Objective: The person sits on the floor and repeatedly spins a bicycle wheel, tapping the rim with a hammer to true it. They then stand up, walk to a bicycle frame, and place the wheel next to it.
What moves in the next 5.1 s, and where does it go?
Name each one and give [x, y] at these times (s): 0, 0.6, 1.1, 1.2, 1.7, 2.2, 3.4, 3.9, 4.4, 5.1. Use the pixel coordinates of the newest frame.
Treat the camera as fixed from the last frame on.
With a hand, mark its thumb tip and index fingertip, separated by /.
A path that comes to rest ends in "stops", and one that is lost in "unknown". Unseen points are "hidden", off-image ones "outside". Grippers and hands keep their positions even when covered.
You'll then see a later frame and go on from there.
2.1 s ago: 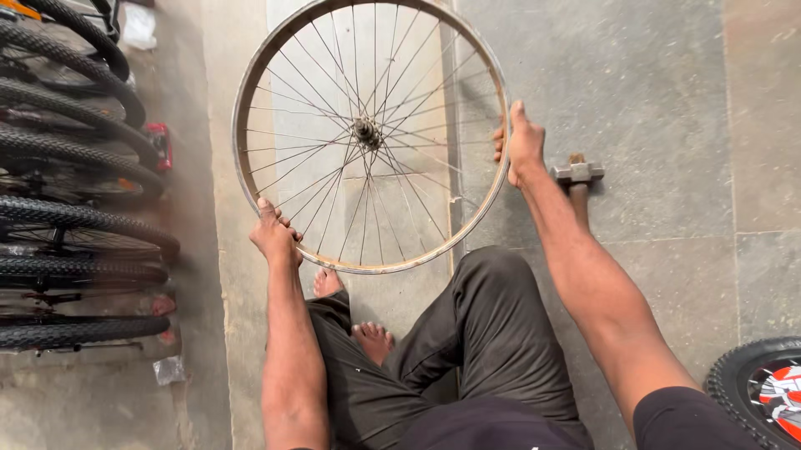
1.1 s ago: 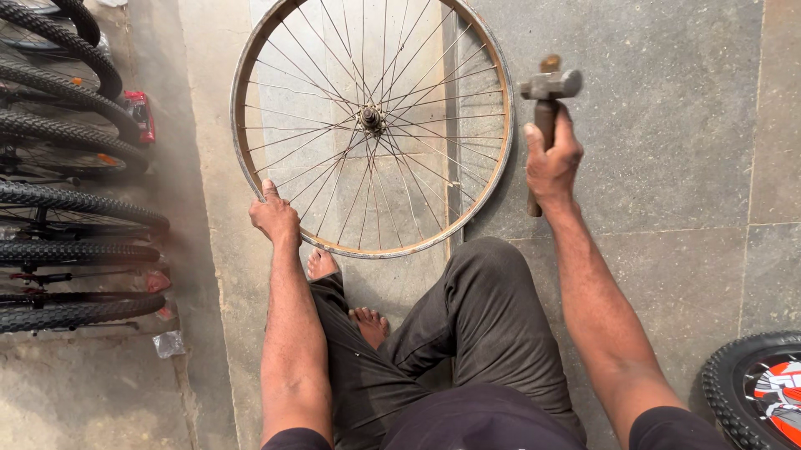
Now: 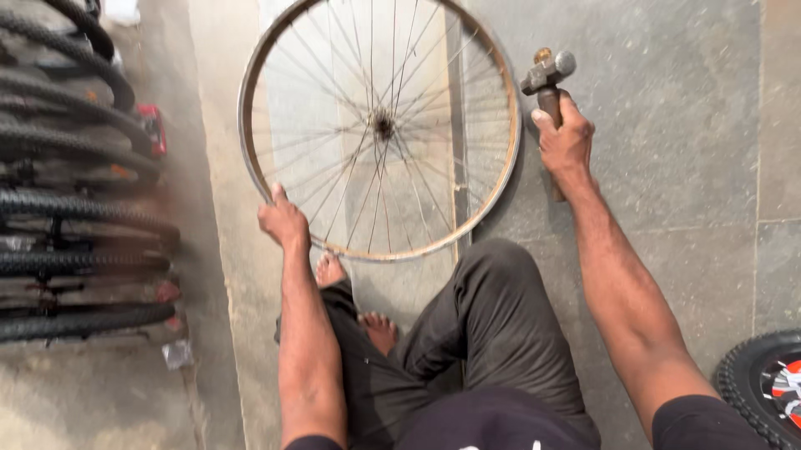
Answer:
metal spoked bicycle wheel without tire: [382, 125] [385, 126] [354, 165] [321, 195] outside [395, 440] [357, 366] [353, 336] stops
hammer with wooden handle: [549, 106] [551, 136] [554, 129] stops
left hand: [276, 185]/[282, 205] [280, 189]/[288, 211] [266, 246]/[279, 262] [245, 295]/[265, 304] outside [385, 432]/[357, 418] [342, 366]/[344, 373] [302, 356]/[315, 352] [309, 355]/[323, 350] [310, 356]/[326, 352]
right hand: [537, 115]/[551, 96] [534, 151]/[542, 148] [496, 171]/[505, 155] [485, 171]/[486, 158] outside outside [358, 360]/[354, 337] [358, 322]/[365, 322] [360, 324]/[361, 310] [356, 322]/[366, 319]

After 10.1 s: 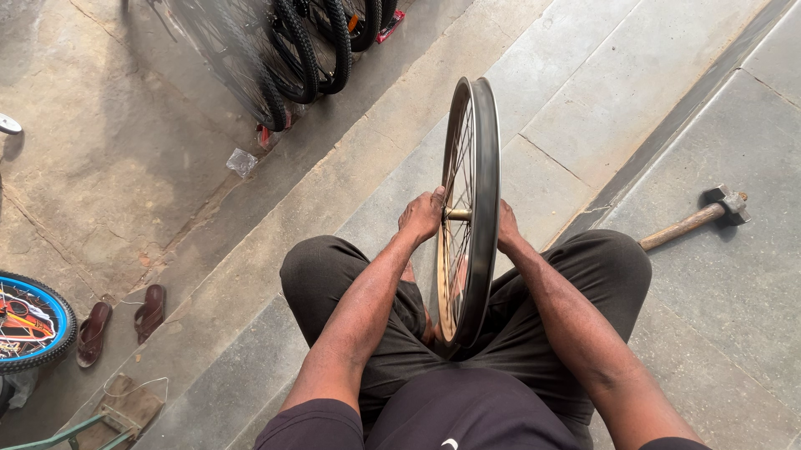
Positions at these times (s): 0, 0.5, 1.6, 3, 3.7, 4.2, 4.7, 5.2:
left hand: [442, 188]/[436, 209] [443, 189]/[437, 209] [440, 188]/[436, 210] [441, 188]/[435, 208] [440, 191]/[435, 204] [427, 222]/[431, 217] stops

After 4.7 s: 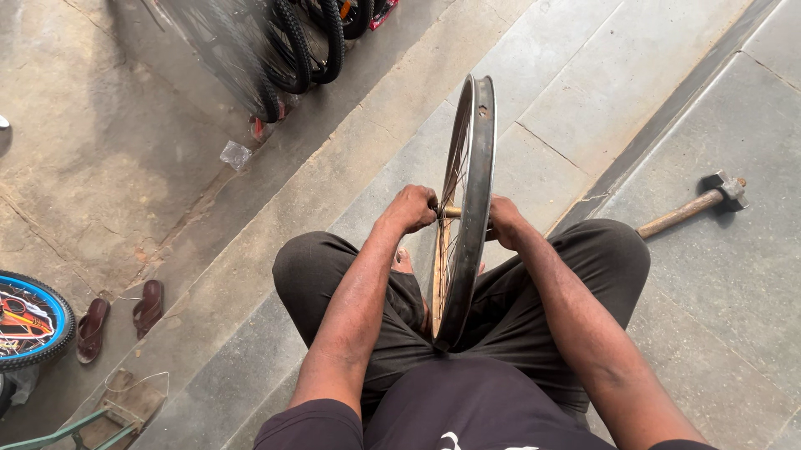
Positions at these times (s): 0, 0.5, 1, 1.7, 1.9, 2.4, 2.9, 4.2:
metal spoked bicycle wheel without tire: [463, 212] [464, 207] [465, 195] [472, 198] [473, 196] [473, 198] [475, 199] [480, 200]
left hand: [427, 213]/[432, 207] [425, 210]/[431, 206] [450, 230]/[438, 178] [442, 178]/[439, 184] [442, 178]/[440, 183] [441, 180]/[439, 186] [444, 183]/[441, 187] [450, 185]/[447, 188]
right hand: [478, 196]/[470, 206] [477, 194]/[471, 207] [463, 211]/[465, 196] [485, 185]/[479, 180] [486, 184]/[483, 180] [487, 189]/[483, 193] [489, 192]/[489, 184] [493, 182]/[487, 180]

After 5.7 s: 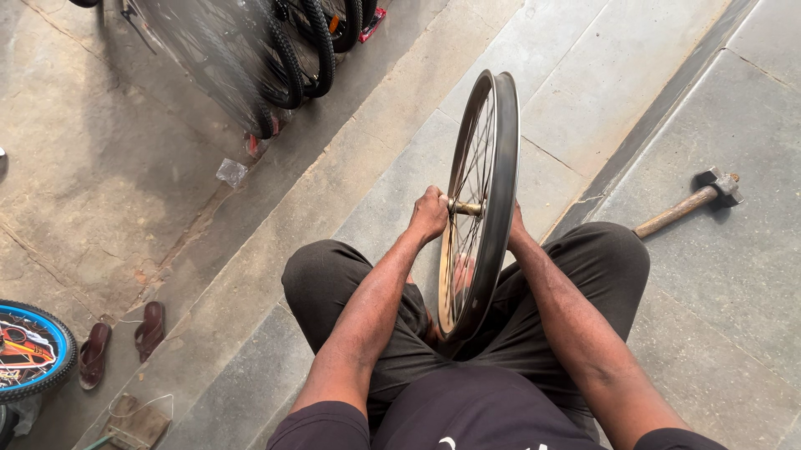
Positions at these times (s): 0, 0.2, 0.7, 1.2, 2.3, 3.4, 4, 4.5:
left hand: [444, 195]/[441, 200] [444, 194]/[441, 199] [442, 194]/[440, 199] [442, 193]/[441, 198] [445, 194]/[443, 199] [454, 179]/[438, 205] [443, 189]/[439, 200] [444, 192]/[441, 202]
right hand: [486, 201]/[486, 189] [485, 200]/[486, 195] [487, 197]/[489, 194] [483, 202]/[483, 207] [489, 197]/[489, 192] [480, 195]/[474, 195] [487, 199]/[484, 202] [489, 199]/[487, 194]

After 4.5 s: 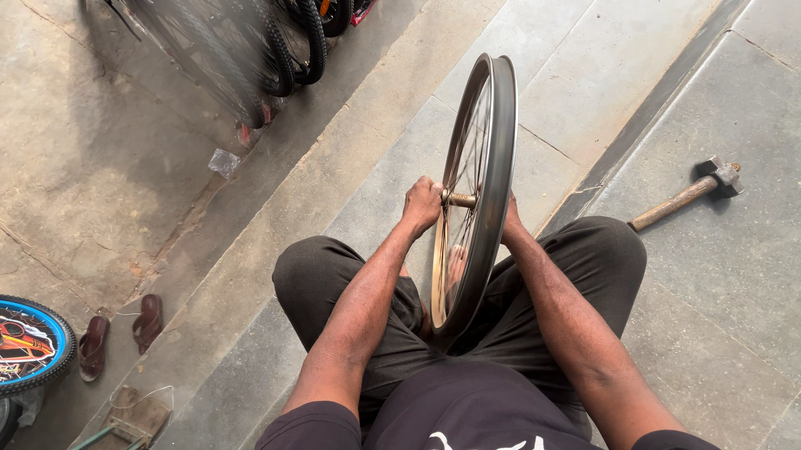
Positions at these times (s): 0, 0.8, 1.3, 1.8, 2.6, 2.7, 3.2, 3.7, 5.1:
hammer with wooden handle: [687, 196] [687, 196] [687, 196] [687, 196] [687, 196] [687, 196] [687, 196] [687, 196] [711, 218]
left hand: [439, 184]/[435, 194] [441, 185]/[437, 195] [442, 185]/[436, 196] [441, 185]/[437, 195] [465, 186]/[447, 197] [466, 188]/[447, 193] [454, 214]/[447, 189] [449, 212]/[443, 187] [446, 224]/[448, 206]
right hand: [484, 191]/[482, 186] [486, 188]/[482, 186] [485, 191]/[480, 186] [482, 194]/[480, 198] [491, 181]/[484, 181] [491, 180]/[486, 175] [490, 177]/[486, 171] [489, 178]/[484, 185] [672, 240]/[674, 231]

